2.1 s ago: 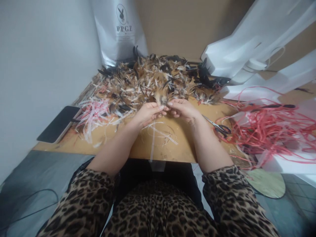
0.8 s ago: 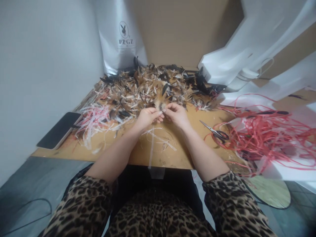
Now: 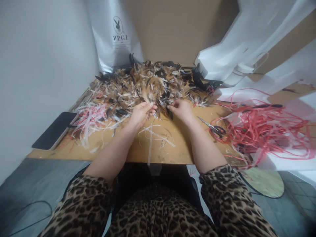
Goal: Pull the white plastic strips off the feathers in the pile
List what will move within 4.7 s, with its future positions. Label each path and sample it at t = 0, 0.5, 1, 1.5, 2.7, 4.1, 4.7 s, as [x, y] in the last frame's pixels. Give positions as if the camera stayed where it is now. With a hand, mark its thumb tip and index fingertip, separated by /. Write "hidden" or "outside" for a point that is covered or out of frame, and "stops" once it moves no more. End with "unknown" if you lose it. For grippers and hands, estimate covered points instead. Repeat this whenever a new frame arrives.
bunch of brown feathers: [151, 92] [150, 92] [148, 91] [151, 94] [156, 97] [157, 100] [147, 90]
left hand: [153, 103]/[154, 105] [154, 103]/[153, 104] [152, 101]/[152, 103] [154, 106]/[155, 105] [158, 108]/[159, 108] [161, 110]/[159, 113] [151, 100]/[151, 102]
right hand: [168, 107]/[171, 108] [168, 105]/[167, 104] [173, 99]/[174, 101] [177, 97]/[178, 98] [161, 103]/[165, 106] [160, 103]/[163, 106] [163, 108]/[163, 107]

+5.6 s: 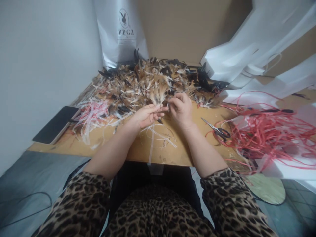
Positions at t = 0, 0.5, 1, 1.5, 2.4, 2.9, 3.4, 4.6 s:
bunch of brown feathers: [157, 95] [160, 97] [158, 91] [158, 93] [161, 96] [162, 97] [163, 94] [165, 93]
left hand: [161, 107]/[162, 106] [162, 110]/[164, 108] [160, 105]/[161, 104] [160, 106]/[163, 105] [163, 108]/[163, 110] [164, 108]/[163, 111] [164, 108]/[163, 111] [166, 107]/[163, 114]
right hand: [171, 102]/[167, 102] [169, 103]/[167, 103] [165, 100]/[166, 105] [166, 100]/[170, 105] [164, 104]/[166, 107] [163, 104]/[166, 107] [164, 104]/[165, 106] [162, 105]/[162, 108]

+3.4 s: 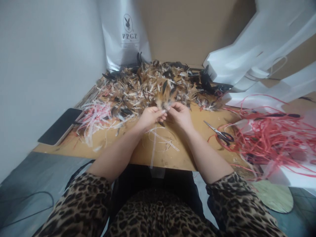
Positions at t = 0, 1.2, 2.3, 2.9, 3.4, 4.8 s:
bunch of brown feathers: [165, 97] [168, 96] [162, 93] [129, 81] [127, 82] [157, 91]
dark-tipped brown feather: hidden hidden hidden [150, 90] [155, 86] [174, 93]
left hand: [167, 111]/[166, 114] [169, 110]/[166, 117] [166, 108]/[167, 111] [137, 90]/[139, 92] [134, 88]/[136, 91] [160, 104]/[161, 105]
right hand: [166, 107]/[168, 109] [164, 108]/[165, 111] [162, 111]/[163, 109] [154, 89]/[153, 90] [158, 84]/[158, 86] [176, 97]/[178, 101]

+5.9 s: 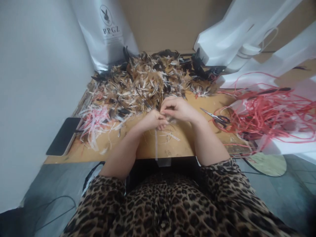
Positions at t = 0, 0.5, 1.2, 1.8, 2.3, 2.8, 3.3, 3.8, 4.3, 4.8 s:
bunch of brown feathers: [167, 117] [165, 95] [161, 112] [158, 93] [159, 112] [165, 97] [161, 97] stops
left hand: [169, 123]/[166, 127] [166, 108]/[164, 112] [163, 114]/[162, 118] [160, 104]/[160, 107] [161, 117]/[160, 122] [164, 108]/[164, 110] [160, 108]/[162, 107] [165, 110]/[164, 112] [165, 112]/[165, 114] [162, 108]/[161, 109]
right hand: [162, 113]/[163, 115] [163, 108]/[165, 107] [161, 109]/[161, 111] [160, 106]/[163, 106] [161, 112]/[162, 114] [162, 105]/[164, 105] [159, 104]/[164, 104] [163, 103]/[169, 102] stops

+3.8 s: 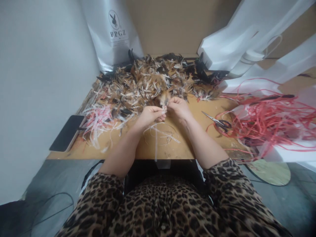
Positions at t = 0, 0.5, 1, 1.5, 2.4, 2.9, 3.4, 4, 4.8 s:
bunch of brown feathers: [164, 100] [164, 101] [163, 101] [162, 100] [163, 99] [162, 99] [161, 98] [160, 105] [161, 106]
left hand: [166, 112]/[166, 114] [166, 114]/[166, 116] [163, 110]/[163, 111] [163, 109]/[164, 109] [160, 106]/[160, 107] [165, 106]/[163, 109] [161, 104]/[161, 105] [162, 108]/[161, 108] [164, 109]/[161, 109]

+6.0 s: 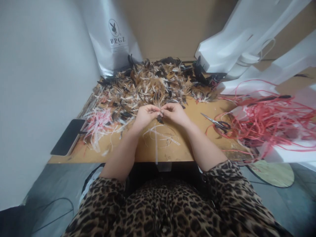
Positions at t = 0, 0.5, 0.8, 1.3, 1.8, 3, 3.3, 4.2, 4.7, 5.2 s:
bunch of brown feathers: [159, 104] [160, 110] [159, 111] [160, 113] [160, 114] [159, 113] [161, 112] [163, 96] [159, 96] [163, 97]
right hand: [161, 111]/[160, 112] [159, 113]/[160, 114] [159, 113]/[160, 113] [160, 113]/[160, 114] [160, 114]/[159, 115] [163, 114]/[163, 114] [166, 112]/[165, 112] [167, 103]/[167, 103] [162, 106]/[163, 103] [162, 106]/[165, 108]

